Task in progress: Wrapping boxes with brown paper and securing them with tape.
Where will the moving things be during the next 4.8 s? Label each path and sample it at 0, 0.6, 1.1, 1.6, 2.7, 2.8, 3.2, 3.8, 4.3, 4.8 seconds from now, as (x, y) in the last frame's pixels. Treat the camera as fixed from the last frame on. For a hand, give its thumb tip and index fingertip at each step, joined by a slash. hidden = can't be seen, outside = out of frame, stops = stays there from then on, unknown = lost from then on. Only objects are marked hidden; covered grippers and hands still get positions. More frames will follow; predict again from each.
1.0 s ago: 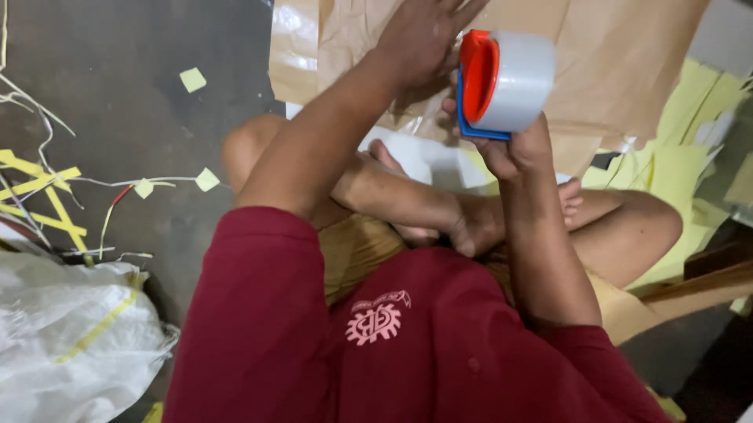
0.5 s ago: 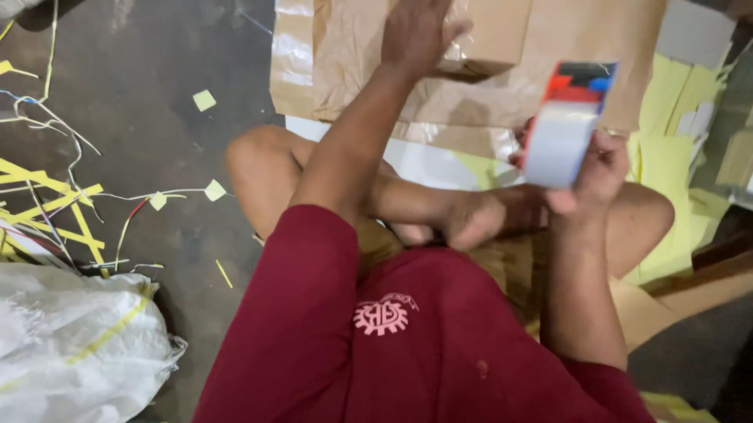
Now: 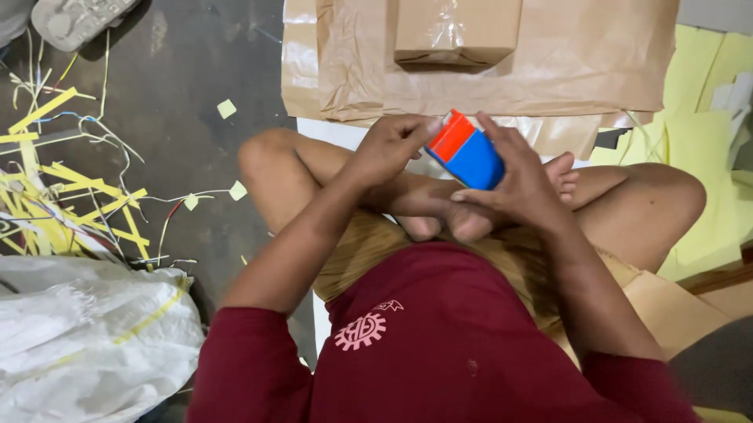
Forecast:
red and blue tape dispenser: (466, 150) (466, 137) (457, 76) (474, 70) (568, 37) (567, 35) (620, 34) (624, 11) (666, 30) (666, 30)
box wrapped in brown paper: (456, 28) (456, 28) (456, 28) (463, 10) outside outside outside outside outside outside
left hand: (435, 122)/(438, 139) (372, 90)/(374, 91) (371, 42)/(368, 36) (418, 16)/outside (467, 37)/outside (507, 45)/outside (516, 23)/outside outside (411, 68)/(440, 49) (420, 62)/(425, 18)
right hand: (456, 199)/(479, 113) (464, 178)/(447, 120) (448, 110)/(423, 72) (465, 107)/(444, 65) (540, 73)/(551, 17) (536, 71)/(556, 12) (580, 30)/(600, 19) (578, 40)/(608, 13) (500, 76)/(471, 47) outside/(750, 184)

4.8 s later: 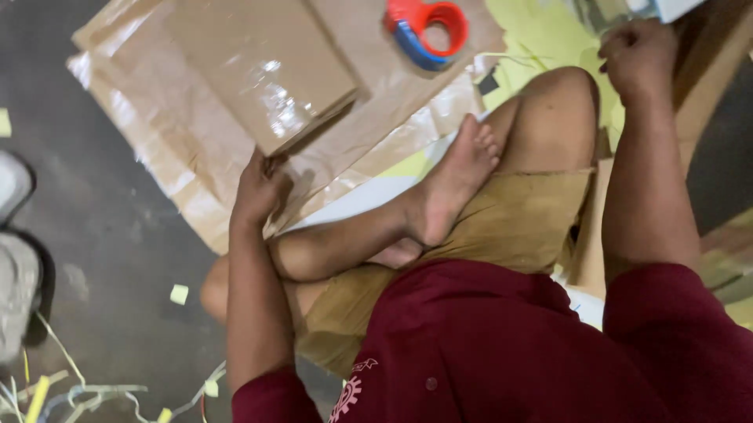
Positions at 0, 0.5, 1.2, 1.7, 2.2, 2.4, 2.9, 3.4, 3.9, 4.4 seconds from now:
folded brown paper sheet: (594, 229) (594, 229) (624, 208) (580, 215) (628, 189) (660, 208) (647, 203) (703, 204) stops
white and blue printed label: hidden (587, 298) (587, 298) (587, 298) (587, 298) (587, 298) (587, 298) (587, 298) (586, 311) (571, 257)
left hand: (276, 168)/(254, 135) (271, 160)/(267, 132) (342, 144)/(340, 141) (440, 62)/(454, 80) (364, 111)/(368, 128) (289, 193)/(271, 206) (292, 197)/(274, 212) (304, 195)/(286, 208) (305, 194)/(283, 209) (300, 195)/(280, 210)
right hand: (622, 40)/(606, 39) (574, 92)/(602, 70) (664, 98)/(704, 64) (612, 140)/(613, 115) (666, 86)/(675, 74) (589, 165)/(578, 163) (614, 181)/(613, 182) (590, 245)/(583, 235) (587, 294)/(594, 286) (558, 282)/(580, 277)

